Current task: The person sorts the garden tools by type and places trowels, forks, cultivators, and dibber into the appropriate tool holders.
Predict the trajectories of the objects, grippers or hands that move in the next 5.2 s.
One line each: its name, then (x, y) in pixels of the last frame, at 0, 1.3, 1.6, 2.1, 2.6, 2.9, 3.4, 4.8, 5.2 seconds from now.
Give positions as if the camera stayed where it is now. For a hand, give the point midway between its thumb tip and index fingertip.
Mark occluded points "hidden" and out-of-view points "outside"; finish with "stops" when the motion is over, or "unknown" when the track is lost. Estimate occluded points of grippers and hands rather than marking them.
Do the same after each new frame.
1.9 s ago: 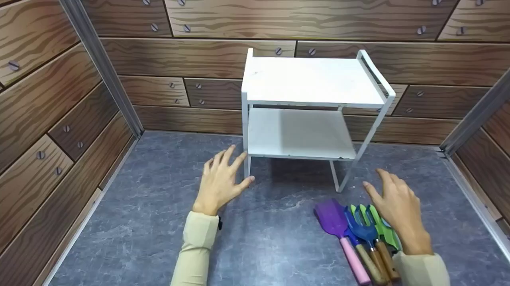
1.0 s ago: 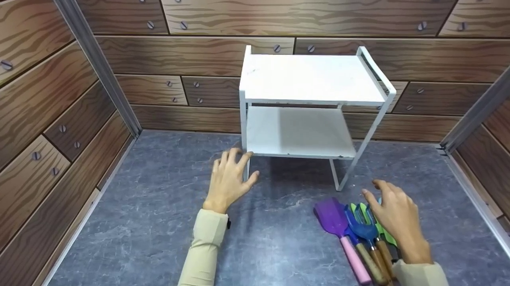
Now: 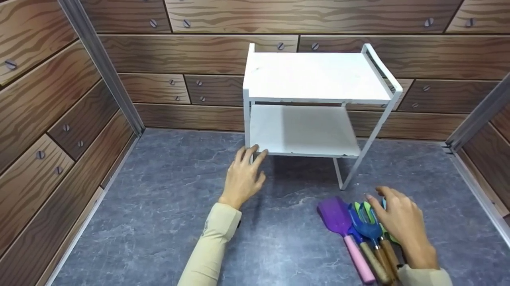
blue hand cultivator with wooden handle: (375, 241) (375, 241) (375, 241) (374, 241) (375, 241) (373, 244) (379, 234) (369, 208) (369, 202)
right hand: (376, 195) (385, 230) (384, 239) (381, 246) (384, 251) (381, 254) (388, 240) (378, 216) (376, 210)

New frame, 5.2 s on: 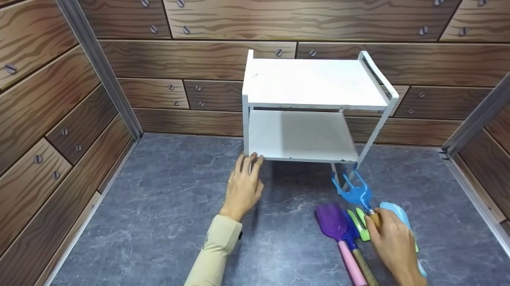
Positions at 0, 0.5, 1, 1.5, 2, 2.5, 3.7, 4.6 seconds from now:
blue hand cultivator with wooden handle: (367, 207) (361, 198) (355, 193) (349, 189) (339, 183) (337, 181) (317, 162) (293, 148)
right hand: (374, 216) (368, 207) (364, 203) (359, 199) (354, 196) (350, 191) (333, 181) (311, 173)

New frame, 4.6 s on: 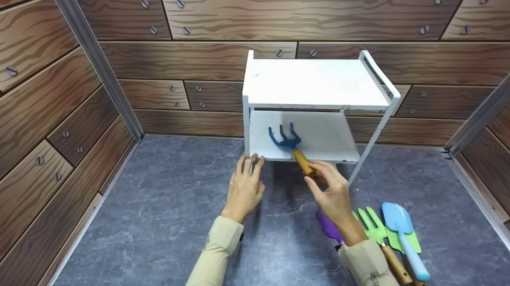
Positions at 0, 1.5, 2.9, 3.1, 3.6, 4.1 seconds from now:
blue hand cultivator with wooden handle: (294, 149) (271, 133) stops
right hand: (312, 173) (277, 158) (313, 183) (318, 187) (323, 193) (327, 201)

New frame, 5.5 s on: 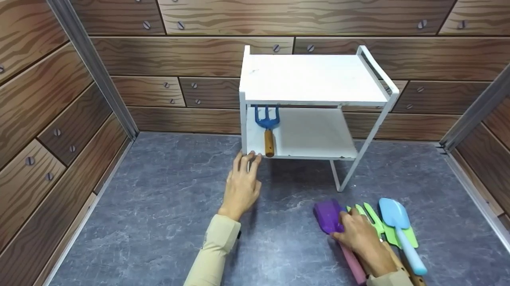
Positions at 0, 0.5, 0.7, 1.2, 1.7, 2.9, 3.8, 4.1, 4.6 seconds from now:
green garden fork with wooden handle: (380, 240) (380, 240) (380, 240) (380, 240) (380, 240) (380, 239) (376, 229) (375, 226) (378, 219)
dark blue trowel with pale wooden handle: (343, 214) (346, 213) (347, 212) (346, 219) (351, 225) (352, 231) stops

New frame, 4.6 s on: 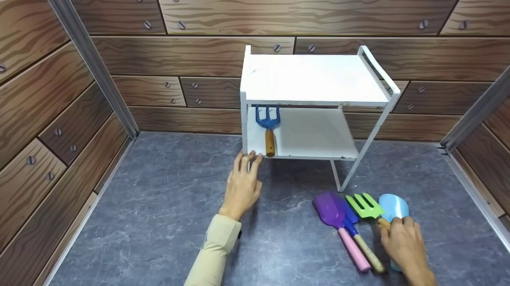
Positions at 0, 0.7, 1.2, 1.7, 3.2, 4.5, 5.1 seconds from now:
green garden fork with wooden handle: (379, 219) (382, 217) (381, 217) (381, 215) (374, 205) (361, 199) (352, 193)
right hand: (390, 230) (389, 227) (385, 227) (383, 224) (381, 216) (371, 212) (365, 205)

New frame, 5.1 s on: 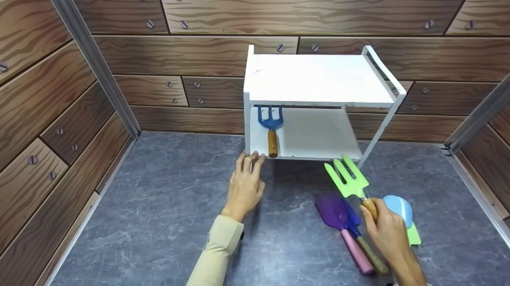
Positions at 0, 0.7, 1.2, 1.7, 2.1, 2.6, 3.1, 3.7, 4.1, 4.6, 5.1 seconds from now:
green garden fork with wooden handle: (363, 199) (359, 191) (351, 183) (344, 174) (336, 164) (327, 153) (318, 142) (311, 135) (309, 131) stops
right hand: (369, 207) (364, 200) (359, 192) (362, 189) (352, 190) (343, 175) (331, 167) (322, 160) (320, 155) (320, 154) (324, 158)

